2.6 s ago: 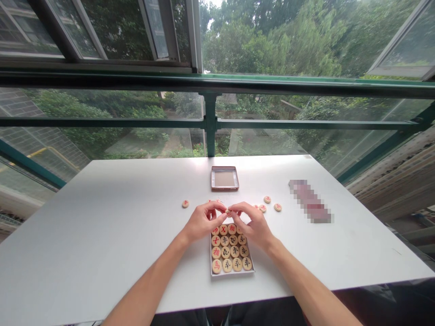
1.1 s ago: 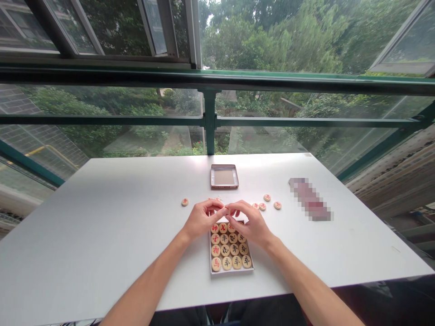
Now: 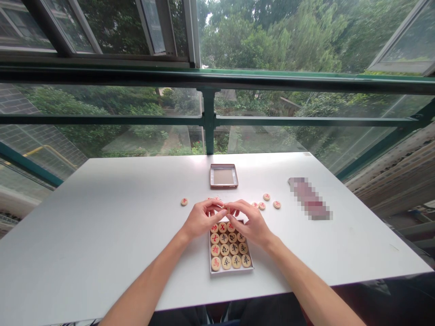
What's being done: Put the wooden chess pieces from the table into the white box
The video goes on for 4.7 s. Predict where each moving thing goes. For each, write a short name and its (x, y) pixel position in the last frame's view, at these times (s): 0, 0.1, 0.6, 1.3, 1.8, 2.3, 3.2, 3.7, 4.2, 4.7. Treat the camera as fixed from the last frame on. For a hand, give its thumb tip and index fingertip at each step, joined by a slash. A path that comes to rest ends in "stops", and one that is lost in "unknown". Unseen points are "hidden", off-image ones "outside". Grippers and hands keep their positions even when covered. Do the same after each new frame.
round wooden chess piece with red character: (226, 208) (225, 208) (226, 209) (226, 208) (225, 209) (225, 208) (227, 211) (228, 211) (229, 211) (234, 206)
left hand: (227, 212)/(226, 207) (227, 212)/(227, 208) (226, 209)/(228, 209) (227, 211)/(227, 208) (228, 212)/(227, 211) (226, 211)/(228, 209) (226, 213)/(229, 210) (226, 213)/(229, 211) (226, 211)/(228, 210) (222, 205)/(223, 208)
right hand: (230, 216)/(224, 207) (229, 216)/(224, 208) (228, 216)/(224, 208) (229, 215)/(224, 207) (229, 217)/(223, 208) (229, 216)/(224, 208) (234, 212)/(226, 210) (232, 215)/(227, 210) (231, 213)/(229, 212) (236, 208)/(232, 204)

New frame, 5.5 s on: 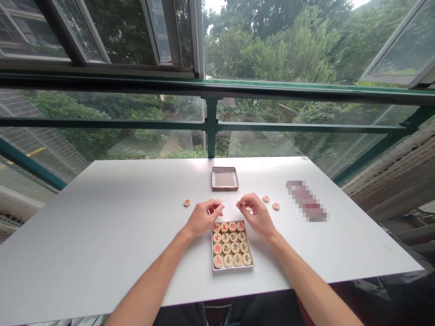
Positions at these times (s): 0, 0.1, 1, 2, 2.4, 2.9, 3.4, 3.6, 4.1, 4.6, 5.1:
round wooden chess piece with red character: (239, 205) (241, 204) (240, 235) (233, 239) stops
round wooden chess piece with red character: (187, 203) (187, 203) (187, 203) (187, 203) (187, 203) (187, 202) (187, 202) (187, 202) (207, 199) (225, 206) (228, 206)
left hand: (224, 206)/(225, 210) (224, 206)/(224, 210) (223, 207)/(225, 210) (223, 207)/(225, 210) (224, 207)/(225, 210) (205, 198)/(207, 198) (188, 204)/(186, 197) (190, 203)/(188, 201) (209, 203)/(207, 196) (227, 210)/(225, 203) (227, 211)/(228, 204)
right hand: (240, 204)/(240, 204) (240, 205)/(240, 203) (242, 237)/(238, 237) (237, 244)/(234, 242) (238, 241)/(233, 240) (245, 204)/(241, 206) (242, 197)/(240, 200) (243, 196)/(241, 198) (239, 201)/(236, 202) (233, 209)/(229, 205) (232, 209)/(228, 204)

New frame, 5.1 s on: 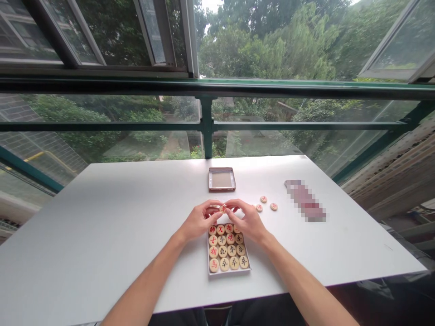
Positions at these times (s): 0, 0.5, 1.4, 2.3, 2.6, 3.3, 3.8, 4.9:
round wooden chess piece with red character: (223, 208) (223, 211) (230, 206) (231, 200) (231, 200) (230, 209) (226, 222) (221, 241)
left hand: (223, 213)/(225, 205) (222, 213)/(223, 210) (221, 210)/(221, 211) stops
right hand: (228, 211)/(224, 206) (226, 213)/(223, 208) (231, 208)/(226, 205) (233, 204)/(230, 196) (233, 204)/(230, 198) (230, 212)/(232, 207) (229, 225)/(224, 222) (225, 243)/(223, 244)

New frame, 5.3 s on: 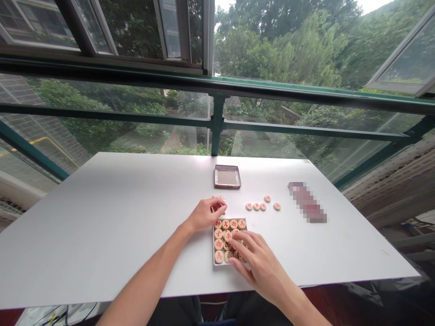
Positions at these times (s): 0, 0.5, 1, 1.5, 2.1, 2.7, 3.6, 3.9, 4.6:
round wooden chess piece with red character: (249, 206) (249, 206) (249, 206) (249, 206) (249, 206) (249, 206) (249, 206) (249, 208) (254, 224)
left hand: (227, 207)/(227, 210) (227, 207)/(227, 210) (226, 207)/(226, 210) (226, 207)/(226, 210) (226, 207)/(226, 210) (226, 208)/(226, 211) (226, 208)/(226, 210) (226, 208)/(226, 210) (219, 196)/(219, 201)
right hand: (235, 258)/(228, 243) (231, 257)/(225, 239) (229, 259)/(223, 241) (229, 260)/(224, 242) (229, 257)/(224, 239) (238, 248)/(230, 236) (263, 216)/(257, 206) (254, 217)/(246, 208) (258, 229)/(255, 229)

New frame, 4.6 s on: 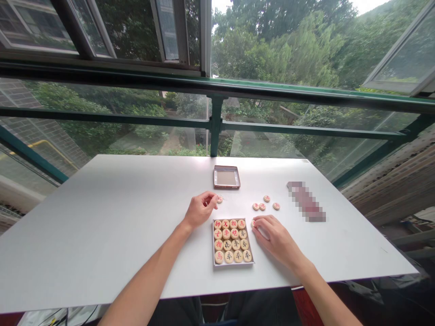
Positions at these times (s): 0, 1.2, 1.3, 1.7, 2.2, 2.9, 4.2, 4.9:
round wooden chess piece with red character: (254, 224) (229, 204) (230, 204) (230, 205) (223, 243) (223, 243) (232, 250) (235, 187)
left hand: (218, 197)/(219, 201) (224, 204)/(225, 205) (224, 204)/(224, 204) (225, 206)/(225, 206) (225, 206)/(226, 206) (225, 206)/(226, 207) (225, 206)/(226, 207) (227, 212)/(227, 211)
right hand: (258, 229)/(255, 229) (231, 209)/(227, 203) (231, 209)/(228, 203) (232, 206)/(232, 201) (232, 205)/(229, 205) (244, 242)/(242, 243) (234, 256)/(230, 256) (234, 191)/(233, 186)

